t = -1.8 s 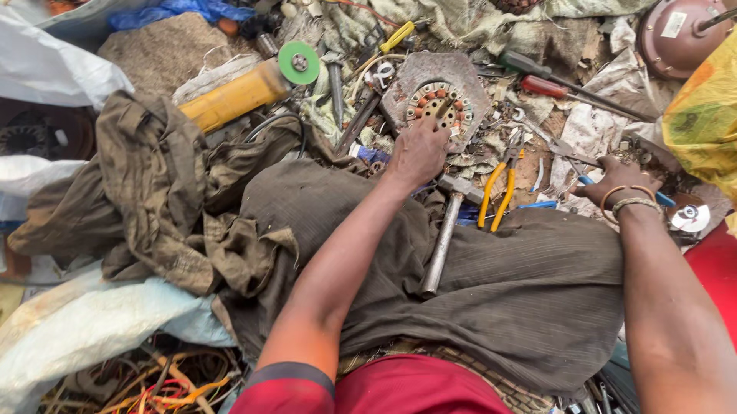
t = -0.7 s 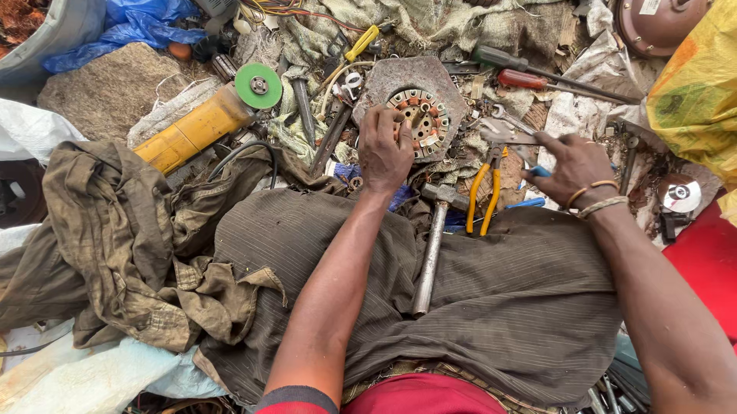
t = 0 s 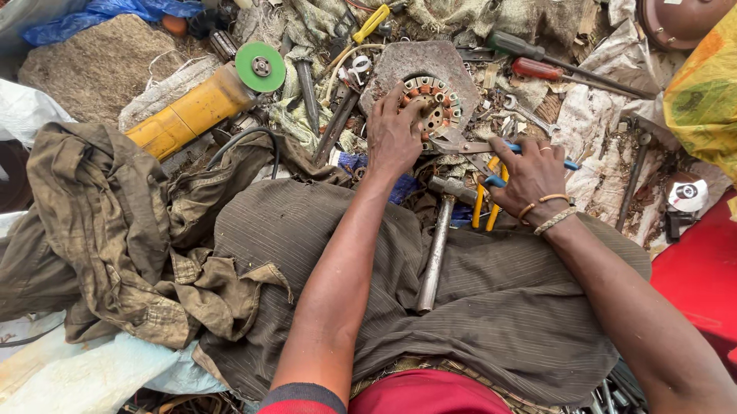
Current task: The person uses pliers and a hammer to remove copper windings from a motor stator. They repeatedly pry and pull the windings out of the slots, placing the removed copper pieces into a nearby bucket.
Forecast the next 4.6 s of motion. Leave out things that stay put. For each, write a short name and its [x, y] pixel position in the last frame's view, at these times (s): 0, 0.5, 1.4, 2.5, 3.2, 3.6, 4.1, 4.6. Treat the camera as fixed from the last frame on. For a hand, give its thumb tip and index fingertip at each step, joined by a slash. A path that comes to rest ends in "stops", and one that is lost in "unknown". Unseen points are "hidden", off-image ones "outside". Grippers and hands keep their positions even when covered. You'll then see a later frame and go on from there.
round motor stator with copper windings: [427, 109] [430, 110] [427, 121] [423, 126] [421, 102] [427, 111] [424, 113] [424, 117]
blue-handled metal snips: [474, 153] [475, 158] [542, 142] [573, 153] stops
blue-handled screwdriver: [530, 201] [530, 201] [530, 201] [530, 201] [514, 209] [543, 192] [493, 166] [478, 163]
left hand: [415, 129]/[423, 109] [431, 147]/[428, 103] [381, 63]/[377, 67] [428, 111]/[405, 94] [429, 127]/[407, 91] [417, 115]/[436, 103] [440, 114]/[421, 78] [440, 109]/[428, 89]
right hand: [483, 181]/[493, 142] [478, 187]/[484, 166] [528, 175]/[549, 146] [523, 182]/[533, 176] [511, 195]/[514, 195] [552, 194]/[547, 189] [479, 176]/[484, 165] [464, 170]/[473, 163]

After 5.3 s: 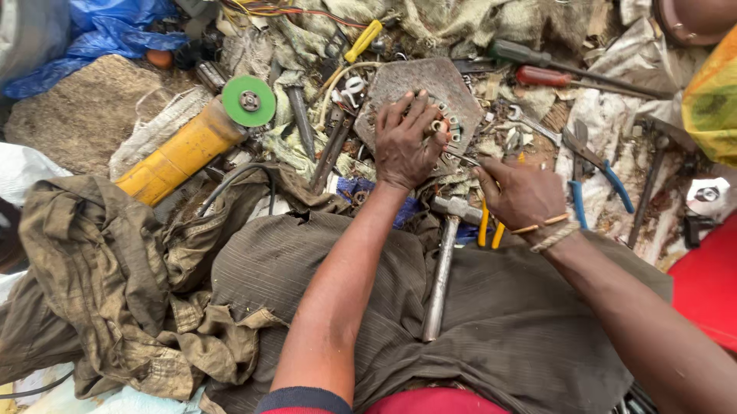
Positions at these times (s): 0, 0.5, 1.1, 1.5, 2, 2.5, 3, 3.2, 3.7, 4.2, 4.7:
blue-handled screwdriver: [479, 166] [482, 179] [486, 196] [482, 187] [470, 179] [471, 124] [466, 162] [461, 146] [499, 191] [480, 184] [474, 181]
left hand: [445, 131]/[434, 109] [447, 129]/[434, 105] [444, 108]/[430, 109] [447, 106]/[430, 111] [444, 107]/[431, 116] [449, 115]/[435, 101] [446, 105]/[436, 115] [451, 110]/[439, 109] [461, 115]/[446, 109] [449, 100]/[433, 99] [449, 112]/[435, 112]
right hand: [473, 170]/[486, 173] [463, 149]/[486, 158] [481, 200]/[481, 182] [476, 192]/[477, 175] [469, 192]/[469, 170] [474, 131]/[475, 126] [472, 183]/[471, 168] [464, 169]/[454, 147] [495, 198]/[500, 182] [477, 187]/[478, 171] [468, 138]/[474, 137]

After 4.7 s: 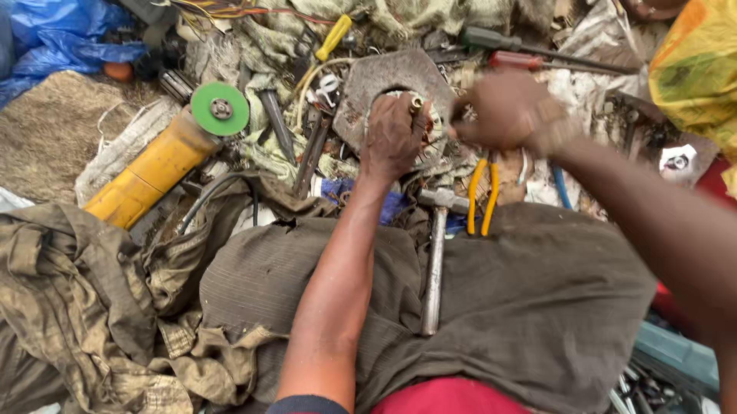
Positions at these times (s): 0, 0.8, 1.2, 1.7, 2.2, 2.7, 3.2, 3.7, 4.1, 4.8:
blue-handled screwdriver: [457, 172] [448, 170] [447, 150] [440, 161] [476, 167] [467, 173] [473, 157] [467, 159] [456, 175] [475, 132]
left hand: [426, 105]/[411, 106] [429, 97]/[414, 95] [426, 104]/[416, 105] [427, 103]/[412, 106] [427, 122]/[410, 121] [423, 104]/[405, 104] [423, 99]/[406, 106] [418, 103]/[406, 108] stops
right hand: [447, 130]/[452, 128] [450, 187]/[450, 169] [451, 158]/[440, 149] [442, 178]/[437, 157] [477, 182]/[477, 167] [466, 185]/[464, 171] [476, 168]/[469, 158] [464, 167]/[460, 154] [448, 176]/[444, 157] [469, 144]/[465, 135]

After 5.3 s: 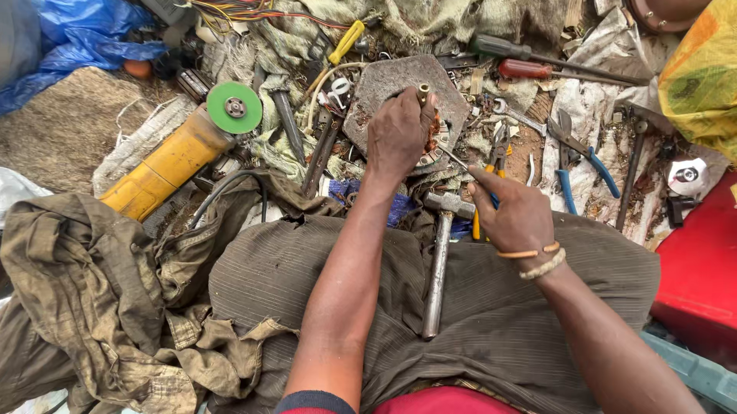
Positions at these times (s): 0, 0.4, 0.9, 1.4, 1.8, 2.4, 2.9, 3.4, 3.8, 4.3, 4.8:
blue-handled screwdriver: [474, 176] [484, 172] [449, 157] [461, 154] [468, 132] [475, 184] [470, 184] [467, 161] [465, 145] [471, 183] [461, 173]
left hand: [430, 99]/[418, 105] [433, 98]/[419, 101] [429, 95]/[420, 95] [433, 101]/[423, 102] [436, 104]/[422, 108] [436, 100]/[415, 102] [433, 102]/[414, 89] [432, 100]/[414, 89] [432, 107]/[417, 103] stops
right hand: [472, 190]/[472, 173] [478, 185]/[479, 171] [447, 167]/[443, 146] [464, 170]/[460, 156] [454, 140]/[451, 133] [468, 195]/[472, 175] [463, 194]/[459, 177] [455, 169]/[449, 156] [458, 158]/[457, 148] [465, 195]/[467, 177] [460, 190]/[456, 165]

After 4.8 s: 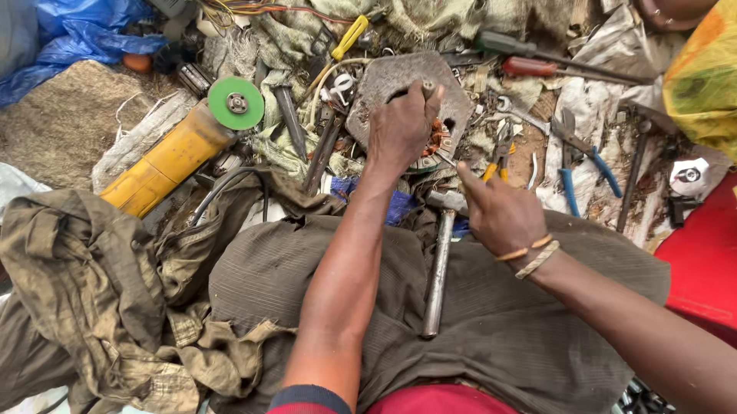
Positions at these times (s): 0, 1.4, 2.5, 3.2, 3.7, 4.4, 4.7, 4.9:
blue-handled screwdriver: [463, 171] [455, 184] [453, 166] [485, 190] [468, 189] [456, 187] [456, 164] [458, 171]
left hand: [434, 96]/[425, 100] [437, 112]/[445, 92] [441, 94]/[432, 100] [448, 115]/[425, 120] [443, 112]/[426, 98] [441, 104]/[429, 116] stops
right hand: [462, 188]/[458, 164] [460, 204]/[457, 176] [450, 180]/[448, 164] [478, 199]/[482, 178] [464, 205]/[466, 186] [452, 205]/[448, 173] [454, 179]/[446, 156] [471, 164]/[458, 158]

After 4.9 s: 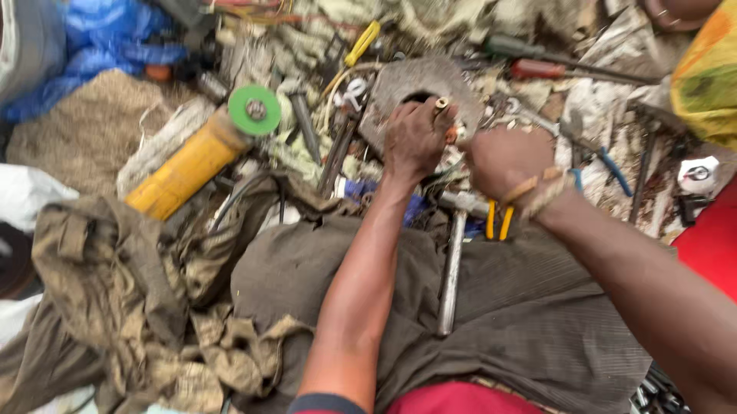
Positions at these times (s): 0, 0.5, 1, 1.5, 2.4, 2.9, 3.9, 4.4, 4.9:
blue-handled screwdriver: [467, 172] [474, 189] [476, 188] [478, 184] [473, 182] [475, 171] [470, 148] [486, 149] [477, 168]
left hand: [454, 108]/[439, 114] [455, 119]/[434, 115] [450, 115]/[439, 119] [447, 116]/[438, 119] [451, 116]/[436, 121] [447, 104]/[429, 117] [450, 108]/[434, 104] [460, 115]/[441, 106] [446, 106]/[428, 129]
right hand: [479, 165]/[466, 159] [470, 207]/[473, 184] [473, 209]/[475, 185] [478, 207]/[478, 183] [468, 201]/[465, 171] [476, 185]/[465, 159] [484, 162]/[484, 165] [482, 161]/[499, 170] [455, 185]/[467, 174]

